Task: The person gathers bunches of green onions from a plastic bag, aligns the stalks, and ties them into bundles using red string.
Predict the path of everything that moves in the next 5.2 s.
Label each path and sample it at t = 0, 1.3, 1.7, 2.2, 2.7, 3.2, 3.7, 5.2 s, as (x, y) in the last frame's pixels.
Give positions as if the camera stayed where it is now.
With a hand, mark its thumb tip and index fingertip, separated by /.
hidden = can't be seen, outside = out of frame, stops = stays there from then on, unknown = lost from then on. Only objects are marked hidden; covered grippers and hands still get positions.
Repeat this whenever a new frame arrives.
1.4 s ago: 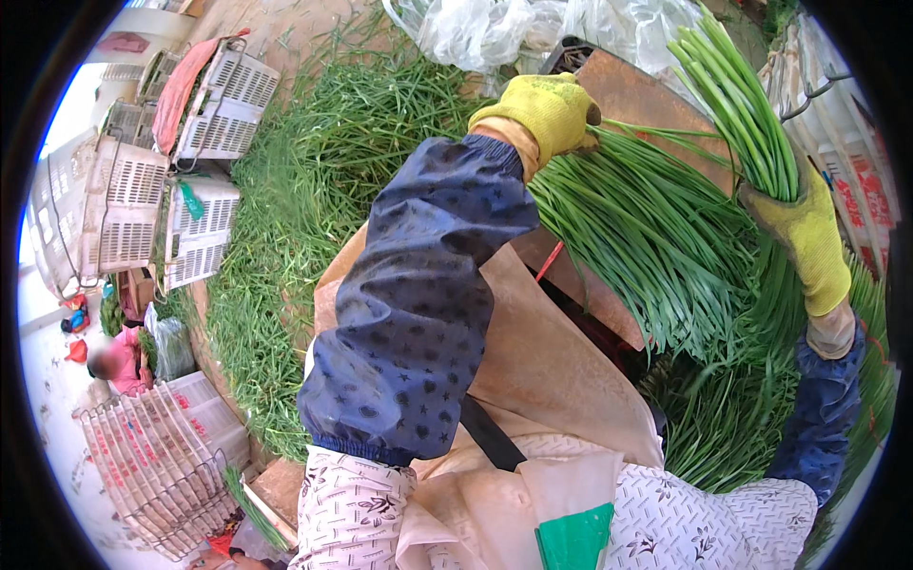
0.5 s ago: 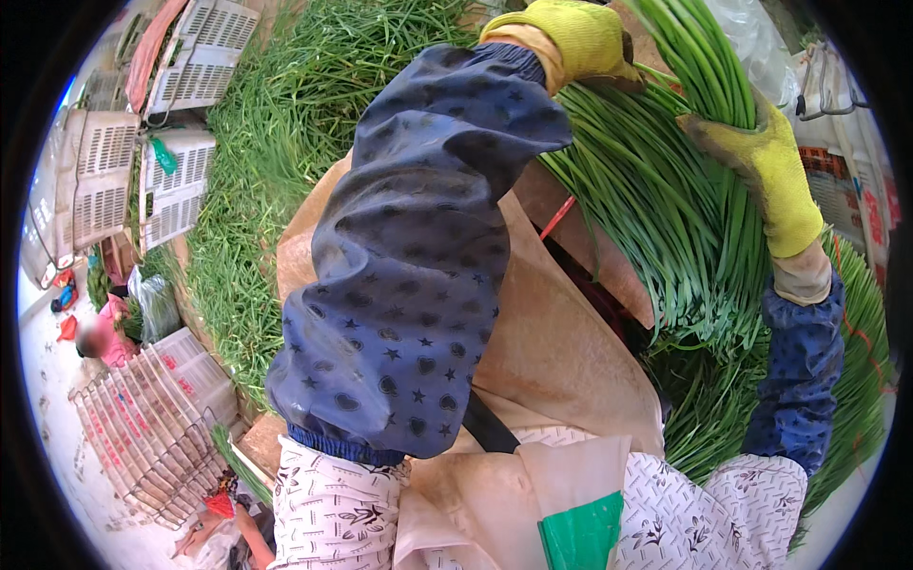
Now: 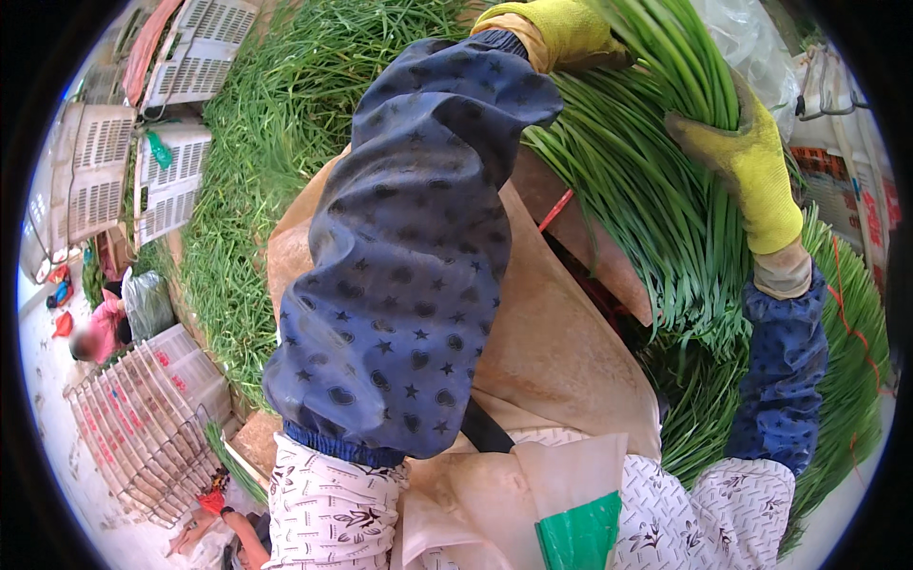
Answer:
large bundle of green onions: (642, 185) (642, 185) (642, 185) (663, 188) (697, 186) (669, 185) (680, 200) (677, 204)
handful of green onions: (696, 78) (648, 127) hidden hidden hidden hidden hidden hidden
left hand: (616, 52)/(618, 49) outside (666, 77)/(665, 56) (699, 100)/(695, 85) (659, 89)/(672, 65) (675, 101)/(673, 93) (671, 85)/(667, 69) (657, 95)/(654, 85)
right hand: (679, 110)/(688, 56) (641, 150)/(665, 86) (715, 104)/(716, 59) (696, 152)/(693, 121) (724, 129)/(710, 105) (688, 99)/(685, 87) (677, 95)/(673, 69) (673, 102)/(677, 92)

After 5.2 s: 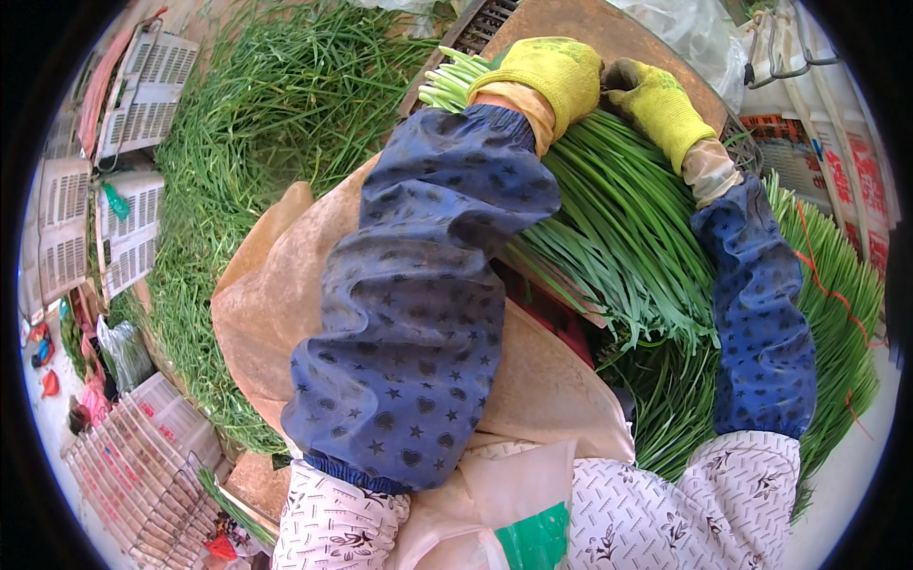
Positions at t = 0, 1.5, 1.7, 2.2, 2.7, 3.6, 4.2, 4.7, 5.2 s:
large bundle of green onions: (613, 199) (615, 189) (618, 189) (634, 187) (600, 198) (594, 208) (590, 202) (585, 189) (595, 192)
red string: hidden (616, 92) (503, 249) (592, 182) (598, 163) (588, 165) (591, 171) (582, 168) (581, 174)
left hand: (587, 86)/(584, 76) (613, 89)/(585, 88) (600, 105)/(589, 90) (586, 113)/(573, 103) (585, 98)/(572, 85) (569, 80)/(555, 69) (568, 109)/(583, 98) (587, 108)/(576, 94) (572, 168)/(563, 153)
right hand: (607, 90)/(611, 79) (510, 227)/(495, 224) (510, 244)/(497, 227) (555, 228)/(537, 220) (600, 148)/(594, 131) (608, 153)/(590, 136) (600, 148)/(587, 129) (593, 177)/(604, 133) (549, 224)/(609, 131)

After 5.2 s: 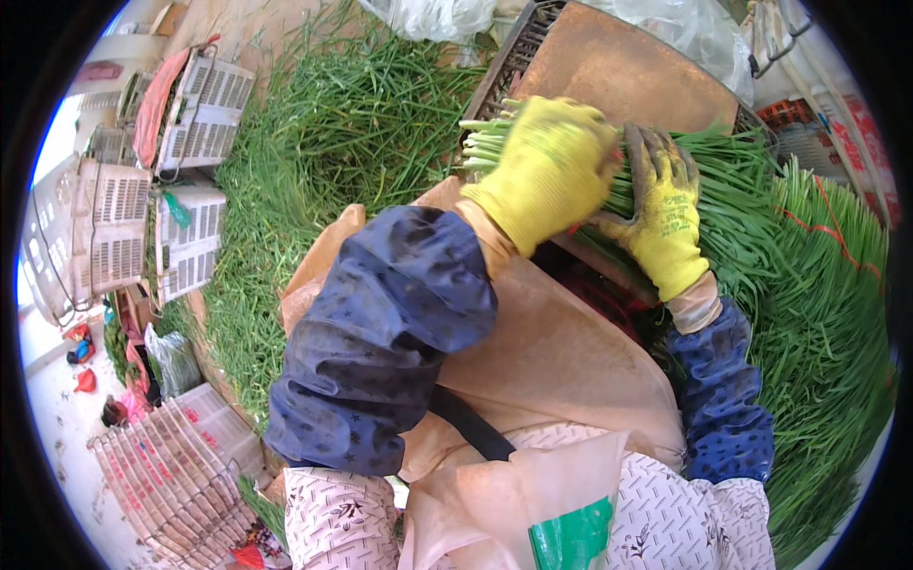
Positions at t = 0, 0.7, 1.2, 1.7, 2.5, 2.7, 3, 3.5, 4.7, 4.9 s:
large bundle of green onions: (628, 178) (675, 177) (682, 181) (684, 159) (666, 31) (732, 97) (734, 72) (665, 154) stops
red string: (613, 160) (573, 205) (606, 181) (615, 209) hidden hidden hidden hidden (601, 181) (596, 184)
left hand: (605, 155)/(596, 144) (576, 133)/(557, 89) (585, 222)/(609, 143) (611, 188)/(611, 91) (617, 153)/(573, 71) (640, 172)/(615, 89) (652, 158)/(610, 59) (602, 189)/(623, 127) (587, 186)/(594, 108) (585, 186)/(593, 110)
right hand: (593, 213)/(631, 124) (575, 131)/(569, 105) (616, 127)/(603, 129) (627, 221)/(621, 218) (655, 166)/(645, 157) (670, 184)/(658, 175) (650, 174)/(644, 166) (611, 227)/(601, 216) (620, 233)/(606, 227) (591, 249)/(588, 237)

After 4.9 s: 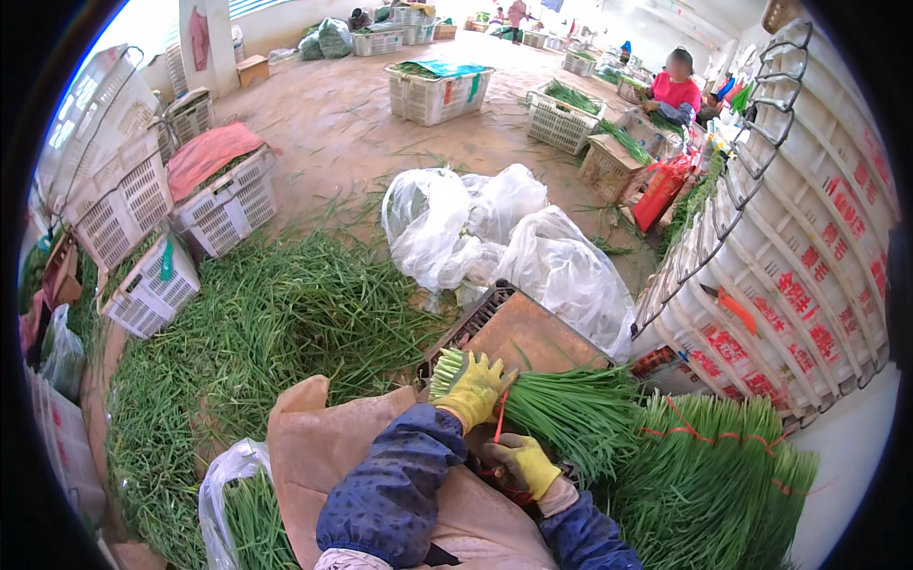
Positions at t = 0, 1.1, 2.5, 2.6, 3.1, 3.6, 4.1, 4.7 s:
large bundle of green onions: (549, 403) (548, 396) (546, 411) (564, 410) (551, 410) (538, 384) (529, 390) (551, 396)
red string: (502, 413) (505, 395) (520, 421) (527, 413) (516, 418) (524, 382) (517, 384) (563, 369)
left hand: (493, 416)/(511, 367) (503, 413)/(508, 365) (505, 433)/(520, 394) (509, 435)/(529, 385) (500, 432)/(525, 386) (494, 378)/(498, 314) (492, 407)/(511, 346) (460, 355)/(443, 328)
right hand: (491, 453)/(490, 447) (523, 390)/(517, 407) (548, 410)/(541, 431) (553, 399)/(546, 416) (515, 441)/(508, 455) (582, 355)/(571, 363) (514, 386)/(547, 354) (476, 402)/(492, 343)

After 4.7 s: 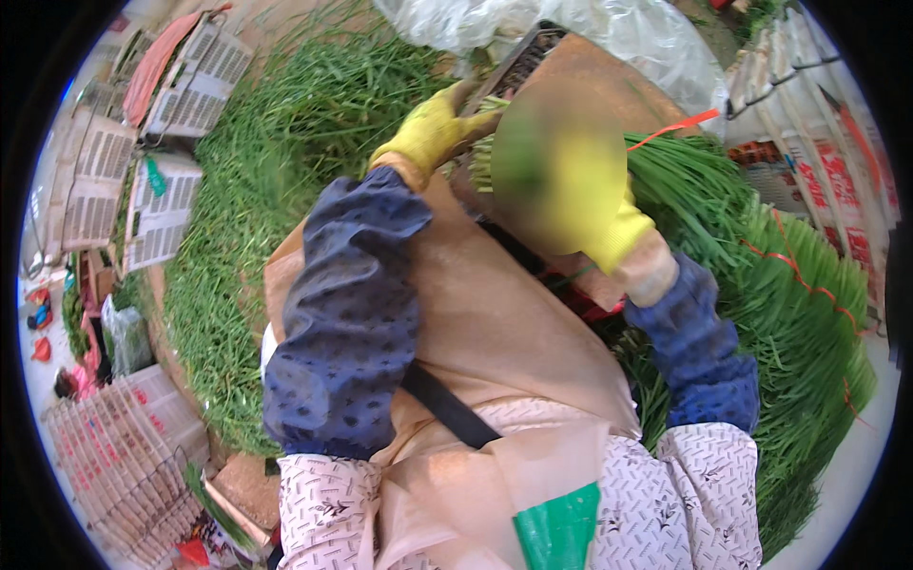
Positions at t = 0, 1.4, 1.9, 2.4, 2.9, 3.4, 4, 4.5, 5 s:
large bundle of green onions: (635, 174) (763, 548) (748, 565) (748, 565) (748, 565) (748, 565) (748, 565) (748, 565) hidden
red string: (659, 134) hidden outside outside outside outside outside outside hidden
left hand: (499, 120)/(469, 90) (350, 120)/(348, 130) (346, 123)/(349, 121) (361, 123)/(363, 126) (357, 134)/(362, 131) (328, 140)/(337, 134) (342, 130)/(341, 138) (332, 144)/(340, 143) (329, 174)/(329, 169)
right hand: (530, 183)/(540, 94) (741, 565)/(741, 562) (720, 524)/(750, 531) (649, 567)/outside (696, 565)/(700, 562) (728, 545)/(730, 545) outside (706, 392)/(785, 316) (655, 341)/(649, 336)

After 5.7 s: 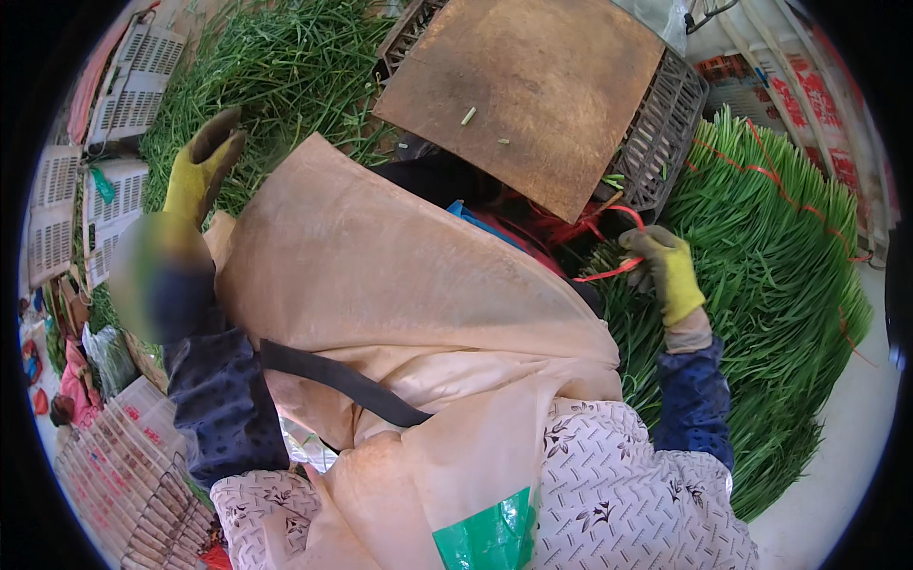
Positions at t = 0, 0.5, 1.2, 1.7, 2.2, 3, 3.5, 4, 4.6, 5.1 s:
red string: (625, 259) (529, 17) (497, 49) (531, 66) (499, 29) hidden hidden hidden hidden hidden
clear plastic bag of green onions: hidden hidden (272, 408) (272, 408) (272, 408) (272, 408) (286, 383) (280, 398) (296, 379) (324, 362)
handful of untrimmed green onions: hidden hidden hidden hidden hidden hidden (287, 330) (278, 351) (295, 324) hidden
right hand: (639, 231)/(628, 236) (592, 56)/(576, 30) (525, 78)/(509, 40) (578, 7)/outside outside (241, 304)/(239, 305) (290, 310)/(286, 295) (235, 295)/(248, 286) (248, 276)/(257, 259) (263, 327)/(245, 316)

